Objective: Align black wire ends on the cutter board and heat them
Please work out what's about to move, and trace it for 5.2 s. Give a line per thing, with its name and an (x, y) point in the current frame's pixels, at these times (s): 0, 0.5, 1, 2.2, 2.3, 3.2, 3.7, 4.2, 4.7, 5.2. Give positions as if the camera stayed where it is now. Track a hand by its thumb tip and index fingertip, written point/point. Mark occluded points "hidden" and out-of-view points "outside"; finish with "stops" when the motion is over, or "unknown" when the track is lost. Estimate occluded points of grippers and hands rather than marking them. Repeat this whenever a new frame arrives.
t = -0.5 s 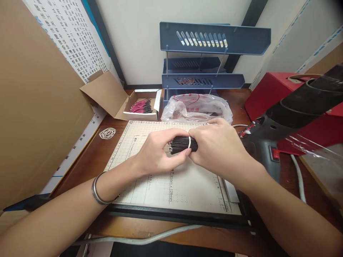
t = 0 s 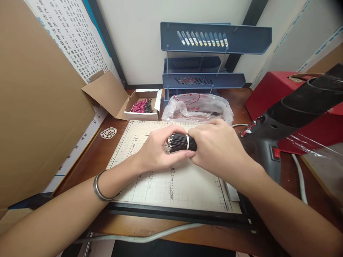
large bundle of black wires: (185, 143) (188, 143) (189, 142) (191, 143) (192, 142) (194, 142) (192, 143) (195, 142) (191, 146) (190, 145)
left hand: (192, 153)/(187, 137) (187, 149)/(186, 138) (187, 148)/(187, 138) (188, 148)/(190, 138) (187, 147)/(188, 137) (185, 149)/(187, 137) (188, 150)/(192, 137) stops
right hand: (197, 145)/(197, 146) (196, 144)/(199, 147) (197, 143)/(199, 145) (199, 144)/(202, 148) (200, 144)/(203, 148) (203, 145)/(207, 149) (199, 146)/(200, 147) (202, 144)/(205, 148) (192, 148)/(192, 147) (196, 146)/(200, 152)

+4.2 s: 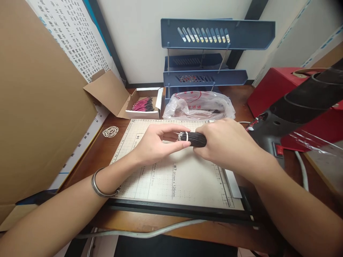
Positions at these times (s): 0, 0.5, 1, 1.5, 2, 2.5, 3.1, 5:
white rubber band: (186, 136) (186, 139) (186, 138) (186, 137) (185, 137) (183, 136) (183, 135) (117, 110)
left hand: (191, 144)/(192, 133) (193, 146)/(188, 137) (193, 146)/(190, 137) (188, 145)/(187, 135) (190, 147)/(194, 135) (185, 141)/(188, 131) (186, 143)/(184, 132) (118, 113)/(119, 120)
right hand: (203, 141)/(207, 145) (194, 146)/(193, 144) (198, 144)/(202, 149) (198, 144)/(201, 146) (199, 143)/(203, 146) (199, 141)/(203, 144) (199, 142)/(205, 146) (203, 145)/(205, 146)

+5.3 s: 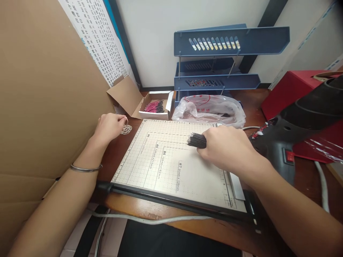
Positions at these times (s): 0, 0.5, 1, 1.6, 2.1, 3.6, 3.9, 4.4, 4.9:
large bundle of black wires: (199, 141) (199, 143) (198, 144) (198, 144) (199, 147) (206, 145) (206, 146) (207, 144) (215, 138)
small bunch of black wires: hidden hidden hidden hidden hidden (194, 156) (194, 156) (201, 156) (201, 156)
right hand: (206, 147)/(209, 148) (204, 148)/(208, 150) (202, 149)/(208, 150) (200, 150)/(209, 152) (200, 153)/(212, 154) (202, 152)/(218, 153) (202, 153)/(217, 152) (203, 152)/(219, 151) (207, 146)/(225, 148)

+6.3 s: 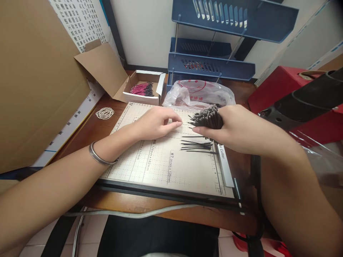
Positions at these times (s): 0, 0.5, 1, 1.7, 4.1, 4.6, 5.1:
large bundle of black wires: (210, 120) (211, 118) (220, 109) (193, 70) (198, 100) (201, 103) (202, 101)
translucent plastic bag: (199, 95) (199, 95) (199, 95) (199, 95) hidden hidden (190, 91)
left hand: (183, 126)/(182, 128) (194, 130)/(194, 131) (189, 130)/(190, 133) (191, 149)/(193, 140) unknown
right hand: (194, 130)/(215, 132) (191, 124)/(219, 128) (200, 113)/(207, 119) (186, 92)/(199, 88) (198, 113)/(190, 103) (205, 114)/(196, 103) (184, 107)/(189, 102)

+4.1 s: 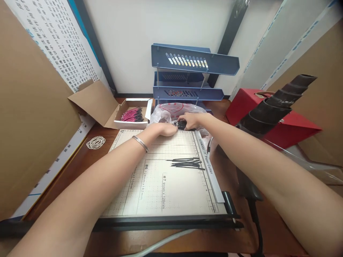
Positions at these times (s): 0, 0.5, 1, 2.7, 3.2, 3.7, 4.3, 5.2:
right hand: (186, 131)/(178, 122) (192, 132)/(183, 122) (173, 128)/(177, 122) (155, 112)/(160, 115) (187, 126)/(189, 125) (199, 134)/(199, 133) (201, 137)/(201, 134) (184, 124)/(186, 120)

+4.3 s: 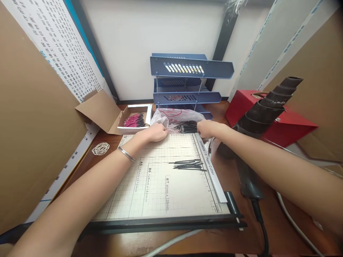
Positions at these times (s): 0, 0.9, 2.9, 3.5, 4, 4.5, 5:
small bunch of black wires: (189, 165) (189, 165) (192, 165) (192, 165) (195, 168) (193, 168) (197, 169)
left hand: (169, 132)/(165, 138) (180, 128)/(178, 124) (188, 161)/(188, 163) (186, 161)/(187, 163) (199, 177)/(195, 160) (228, 201)/(200, 167) (226, 199)/(201, 166)
right hand: (201, 139)/(201, 136) (185, 127)/(186, 124) (229, 149)/(215, 153) (210, 158)/(208, 165) (212, 158)/(210, 166) stops

